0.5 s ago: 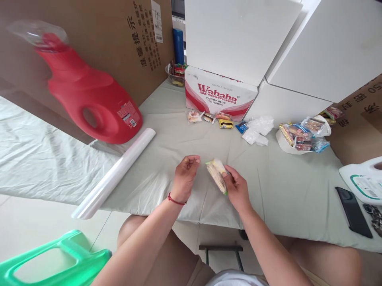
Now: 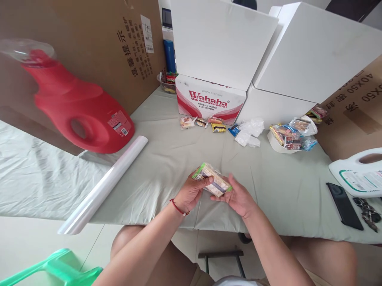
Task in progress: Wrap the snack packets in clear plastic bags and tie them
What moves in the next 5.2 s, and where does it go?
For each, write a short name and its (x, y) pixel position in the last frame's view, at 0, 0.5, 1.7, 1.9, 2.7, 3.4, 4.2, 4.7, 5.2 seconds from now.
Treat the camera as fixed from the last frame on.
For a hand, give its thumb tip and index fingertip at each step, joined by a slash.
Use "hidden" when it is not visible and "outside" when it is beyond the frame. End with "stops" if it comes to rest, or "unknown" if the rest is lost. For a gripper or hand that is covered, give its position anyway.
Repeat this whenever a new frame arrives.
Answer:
green-edged snack packet in clear wrap: (213, 180) (217, 188) (226, 200) (226, 200) (286, 179) (289, 167) (292, 156) stops
clear plastic bag: (244, 138) (244, 138) (244, 138) (244, 138) (244, 138) (244, 138) (217, 154) (217, 159) (221, 159)
left hand: (215, 178)/(213, 175) (213, 176)/(214, 178) (220, 184)/(218, 176) (219, 183)/(216, 172) (221, 189)/(220, 187) (217, 178)/(215, 180) (214, 156)/(215, 164) (217, 160)/(214, 165) (218, 167)/(217, 162)
right hand: (224, 175)/(212, 179) (216, 191)/(210, 192) (212, 200)/(213, 202) (215, 199)/(213, 198) (283, 173)/(283, 175) unknown

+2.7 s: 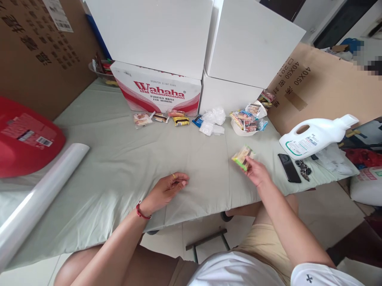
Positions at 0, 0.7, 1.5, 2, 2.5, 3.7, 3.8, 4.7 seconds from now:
green-edged snack packet in clear wrap: (243, 158) (247, 148) (251, 138) stops
clear plastic bag: (207, 127) (207, 127) (179, 148) (181, 154) (186, 153) (185, 152) (186, 152) (171, 144)
left hand: (187, 182)/(188, 180) (180, 173)/(181, 174) (173, 151)/(178, 159) (179, 154)/(178, 160) (183, 162)/(181, 156) (178, 163)/(180, 163) (182, 166)/(182, 162) (171, 152)/(169, 155)

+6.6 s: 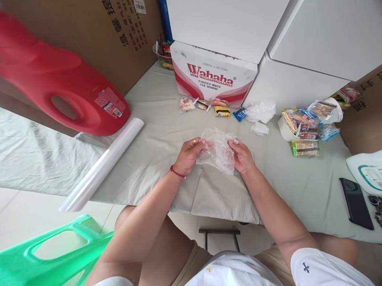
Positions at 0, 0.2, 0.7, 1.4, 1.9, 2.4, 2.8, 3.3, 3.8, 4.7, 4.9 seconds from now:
clear plastic bag: (217, 150) (215, 148) (214, 144) (228, 149) (219, 156) (218, 159) (223, 153) (235, 156) (225, 169) (216, 180) (216, 176)
left hand: (209, 141)/(207, 148) (207, 140)/(203, 146) (206, 139)/(203, 145) (196, 132)/(196, 141) (213, 150)/(213, 159) (220, 160)/(215, 164) (216, 157)/(212, 155) (203, 151)/(200, 149) (199, 148)/(194, 146) (225, 165)/(219, 159) (213, 149)/(207, 158)
right hand: (229, 141)/(230, 141) (233, 138)/(233, 139) (229, 142)/(229, 145) (262, 161)/(264, 164) (228, 175)/(228, 179) (227, 170)/(227, 163) (241, 149)/(242, 151) (263, 175)/(265, 177) (267, 167)/(259, 164) (222, 158)/(227, 158) (225, 157)/(228, 158)

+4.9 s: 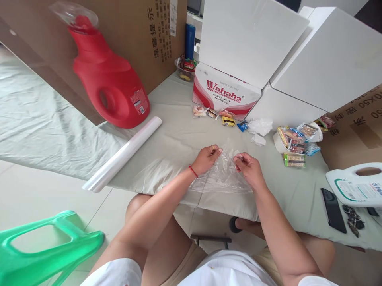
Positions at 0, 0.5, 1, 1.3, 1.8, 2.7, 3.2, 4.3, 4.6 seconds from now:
clear plastic bag: (224, 172) (227, 165) (228, 163) (228, 162) (229, 166) (228, 169) (224, 173) stops
yellow snack packet with dark stripe: (228, 122) (228, 122) (228, 122) (228, 122) (228, 122) (228, 122) (228, 122) (214, 112) (211, 110)
left hand: (223, 149)/(217, 157) (204, 140)/(201, 148) (220, 151)/(221, 147) (218, 151)/(219, 146) (217, 155)/(215, 144) (214, 150)/(213, 144) (216, 155)/(213, 144) stops
right hand: (233, 157)/(235, 159) (252, 161)/(253, 164) (255, 156)/(254, 160) (251, 179)/(252, 169) (259, 198)/(257, 194) (193, 228)/(189, 205) (234, 150)/(231, 148) unknown

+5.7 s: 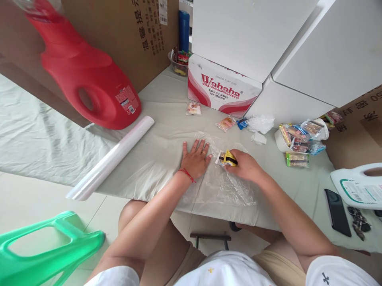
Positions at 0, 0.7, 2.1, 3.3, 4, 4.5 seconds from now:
clear plastic bag: (224, 176) (224, 176) (223, 173) (217, 175) (211, 177) (211, 179)
yellow snack packet with dark stripe: (230, 159) (216, 161) (218, 161) stops
left hand: (211, 155)/(209, 144) (208, 154)/(208, 143) (207, 152)/(208, 141) (201, 154)/(193, 131) (187, 160)/(194, 163) (207, 158)/(210, 147)
right hand: (226, 166)/(227, 160) (213, 170)/(212, 153) (238, 143)/(236, 140) (220, 159)/(213, 158) (226, 181)/(212, 177) (225, 182)/(210, 181)

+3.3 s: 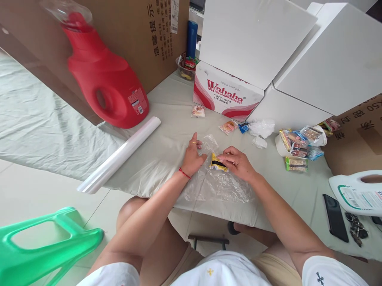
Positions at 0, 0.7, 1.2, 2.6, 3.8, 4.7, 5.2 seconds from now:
clear plastic bag: (219, 175) (213, 177) (213, 179) (216, 178) (227, 168) (212, 161) (210, 158)
left hand: (204, 155)/(197, 132) (190, 159)/(197, 163) (210, 158)/(213, 149) (206, 167)/(198, 171) (214, 171)/(221, 175) (204, 164)/(205, 150) (195, 145)/(194, 145)
right hand: (222, 160)/(215, 159) (227, 181)/(214, 177) (226, 183)/(212, 181) (225, 181)/(215, 183) (235, 183)/(229, 180) (223, 154)/(224, 157) (222, 154)/(225, 158)

